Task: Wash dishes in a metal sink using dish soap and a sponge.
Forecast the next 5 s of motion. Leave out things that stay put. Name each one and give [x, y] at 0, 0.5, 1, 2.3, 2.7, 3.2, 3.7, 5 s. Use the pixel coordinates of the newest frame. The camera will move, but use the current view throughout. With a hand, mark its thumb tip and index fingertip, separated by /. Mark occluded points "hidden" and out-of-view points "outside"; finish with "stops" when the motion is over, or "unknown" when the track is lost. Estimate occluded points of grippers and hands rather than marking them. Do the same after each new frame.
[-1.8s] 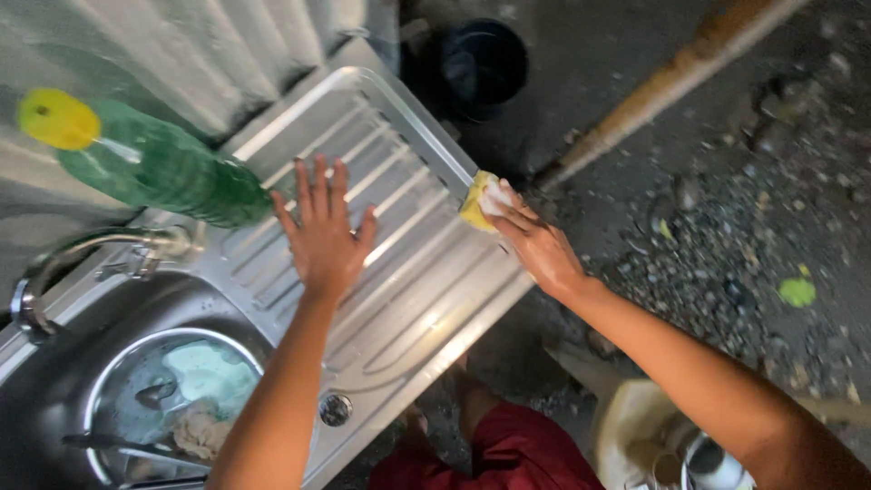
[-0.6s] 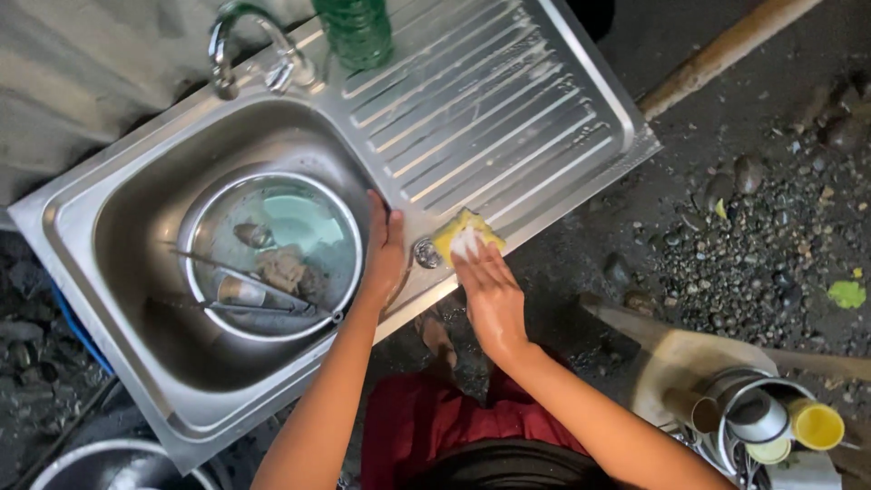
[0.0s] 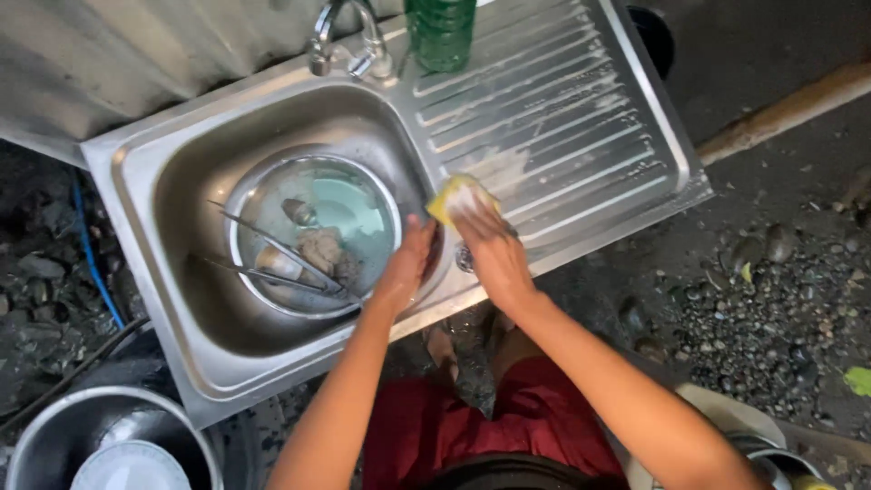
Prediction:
yellow sponge: [460, 201] [489, 247] [557, 200] [585, 110] [547, 226] [515, 232] [446, 276] [272, 392]
left hand: [411, 223]/[443, 232] [431, 213]/[421, 205] [418, 180]/[414, 172] [451, 183]/[436, 160] [462, 226]/[451, 211] [432, 282]/[440, 266] [366, 324]/[382, 275] [209, 423]/[176, 400]
right hand: [480, 255]/[457, 227] [523, 285]/[497, 256] [577, 238]/[564, 209] [593, 144]/[589, 142] [574, 268]/[551, 237] [550, 266]/[516, 236] [487, 298]/[442, 284] [311, 368]/[265, 387]

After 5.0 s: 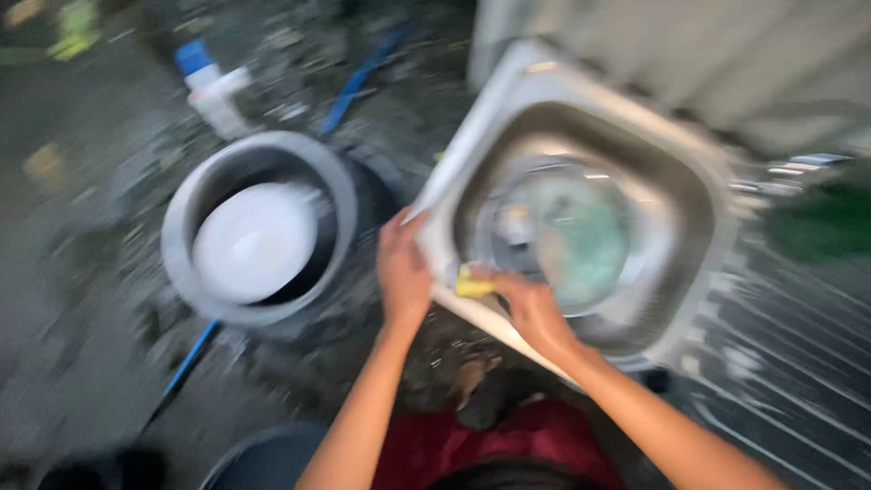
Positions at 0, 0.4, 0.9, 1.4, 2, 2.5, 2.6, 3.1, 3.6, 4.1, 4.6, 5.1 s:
yellow sponge: [474, 282] [579, 240] [752, 395] [834, 460] outside outside [859, 373] [754, 340] [716, 309] [715, 294] [727, 251] [821, 191]
green bottle with yellow cap: outside outside outside outside outside outside outside outside outside outside [849, 254] [710, 232]
left hand: [412, 250]/[422, 215] [499, 261]/[527, 229] [690, 310]/[675, 276] [735, 341]/[722, 312] [695, 334]/[666, 297] [749, 396]/[799, 320] [746, 375]/[788, 298] [682, 314]/[683, 305] [684, 287]/[684, 281] outside outside [765, 281]/[741, 261]
right hand: [514, 298]/[478, 274] [601, 255]/[586, 228] [758, 433]/[766, 396] [814, 489]/[820, 453] outside [855, 403]/outside [724, 358]/[744, 345] [744, 359]/[777, 327] [730, 334]/[732, 299] [725, 308]/[736, 279] [731, 268]/[722, 260] [804, 215]/[815, 195]

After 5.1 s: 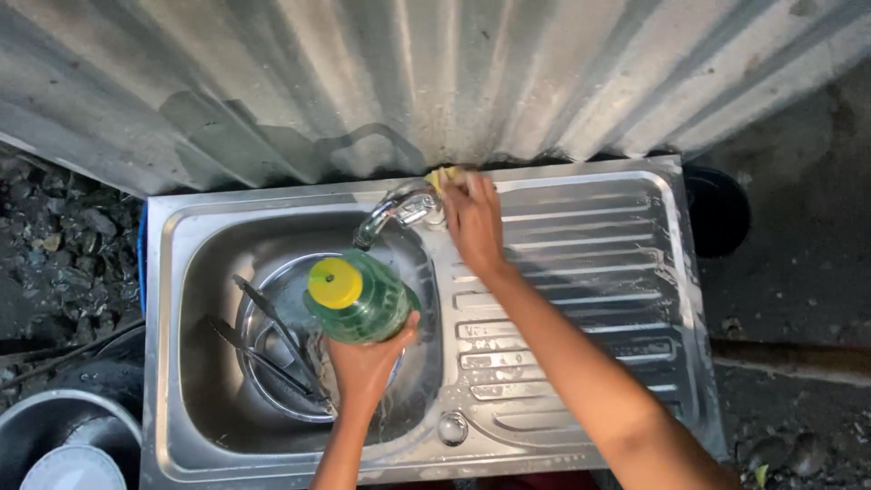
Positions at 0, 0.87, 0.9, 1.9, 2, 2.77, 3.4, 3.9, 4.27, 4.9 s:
yellow sponge: [448, 180] [455, 208] [456, 207] [486, 192] [461, 206] [382, 179] [408, 178] [230, 214] [384, 175] [152, 248]
green bottle with yellow cap: [359, 299] [447, 288] [457, 270] [693, 152] stops
left hand: [418, 320]/[393, 312] [470, 292]/[442, 248] [483, 284]/[457, 237] [550, 231]/[540, 193] [472, 257]/[475, 235] [379, 226]/[374, 190] [392, 228]/[405, 183] [230, 237]/[224, 204] [376, 212]/[378, 180] [142, 275]/[150, 250]
right hand: [452, 207]/[446, 186] [436, 250]/[432, 238] [433, 256]/[428, 243] [484, 220]/[494, 192] [490, 235]/[487, 209] [391, 247]/[386, 229] [434, 200]/[446, 161] [449, 199]/[462, 161] [411, 243]/[436, 200] [287, 294]/[273, 257]

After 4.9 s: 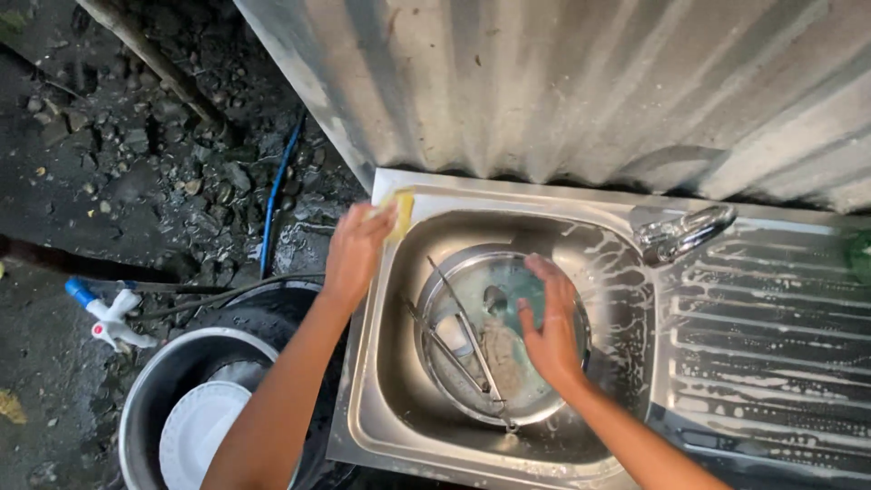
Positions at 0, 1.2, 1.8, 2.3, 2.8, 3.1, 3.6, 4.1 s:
yellow sponge: [397, 214] [371, 185] [352, 198] [359, 181] [533, 192] [489, 212] [445, 210] [369, 248]
left hand: [381, 237]/[394, 215] [340, 258]/[345, 242] [340, 258]/[345, 241] [341, 260]/[345, 242] [354, 256]/[352, 243] [359, 261]/[356, 249] [360, 264]/[358, 252] [350, 265]/[360, 249]
right hand: [524, 302]/[530, 262] [386, 195]/[389, 199] [371, 197]/[364, 192] [372, 189]/[362, 176] [539, 208]/[543, 196] [500, 229]/[498, 214] [452, 219]/[450, 207] [386, 257]/[384, 258]

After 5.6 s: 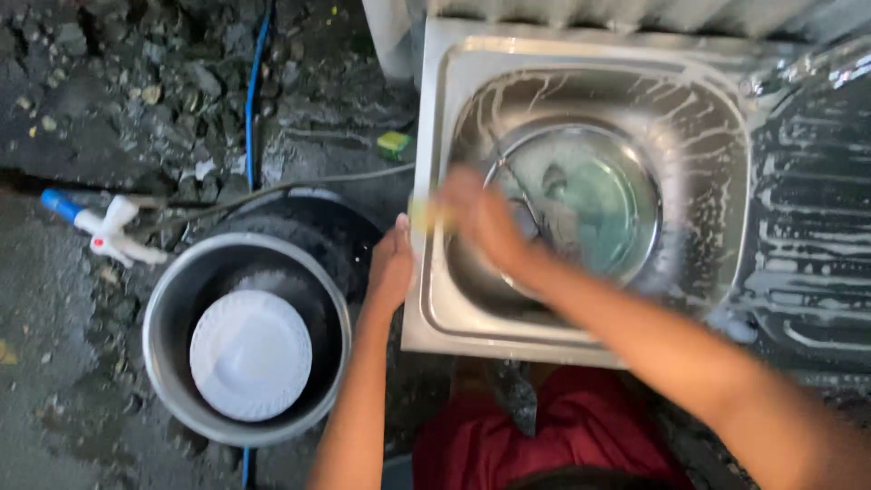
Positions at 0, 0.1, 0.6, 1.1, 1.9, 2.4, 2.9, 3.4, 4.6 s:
yellow sponge: [426, 214] [443, 141] [422, 219] [423, 340] [444, 309] [676, 323] [738, 344] outside hidden
left hand: [401, 219]/[419, 236] [408, 227]/[417, 241] [394, 300]/[406, 282] [375, 316]/[406, 295] [407, 307]/[407, 293] [523, 289]/[545, 266] [621, 271]/[634, 265] outside [625, 279]/[623, 250]
right hand: [448, 206]/[441, 201] [455, 141]/[446, 134] [446, 221]/[418, 214] [437, 339]/[424, 339] [452, 300]/[434, 299] [698, 332]/[683, 323] [748, 353]/[741, 342] outside [776, 333]/[776, 298]

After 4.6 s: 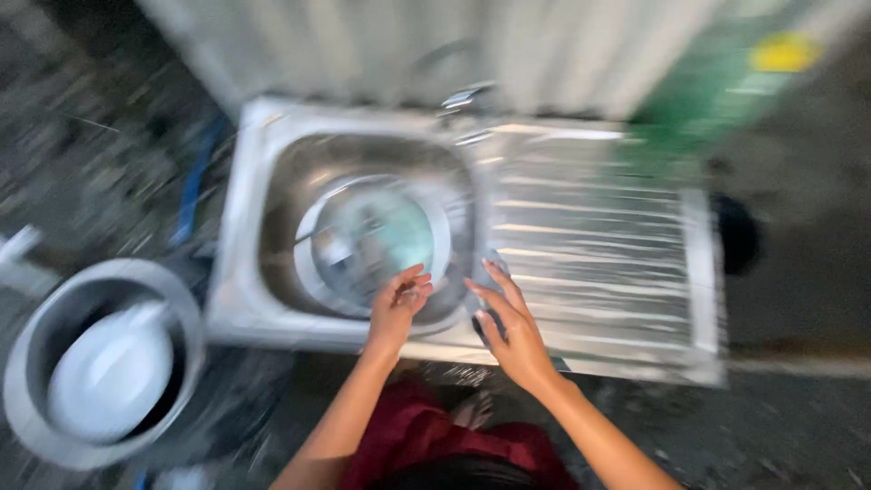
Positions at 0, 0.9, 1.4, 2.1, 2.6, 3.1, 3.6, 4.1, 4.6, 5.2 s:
metal tongs: [327, 252] [307, 214] [280, 205] [295, 222] stops
beige dishcloth: [370, 256] [384, 241] [398, 236] [375, 232] [376, 250] [405, 252] [357, 245] [368, 244] [380, 230] [382, 231]
small clear glass: [335, 249] [335, 249] [335, 249] [381, 232] [395, 259] [380, 263] [381, 246] [391, 251] [392, 236] [392, 234]
left hand: [417, 291]/[421, 269] [338, 252]/[298, 216] [301, 266]/[301, 222] [358, 210]/[380, 211] [392, 228]/[403, 235] [365, 240]/[370, 249] [367, 227]/[376, 229] [394, 229]/[404, 236] [386, 224]/[396, 226] [396, 218]/[411, 222]
right hand: [481, 313]/[468, 282] [386, 259]/[372, 224] [398, 255]/[389, 229] [361, 246]/[371, 227] [391, 265]/[378, 242] [404, 256]/[406, 235] [381, 248]/[367, 231] [381, 262]/[373, 254] [382, 252]/[381, 246] [371, 252]/[374, 240]

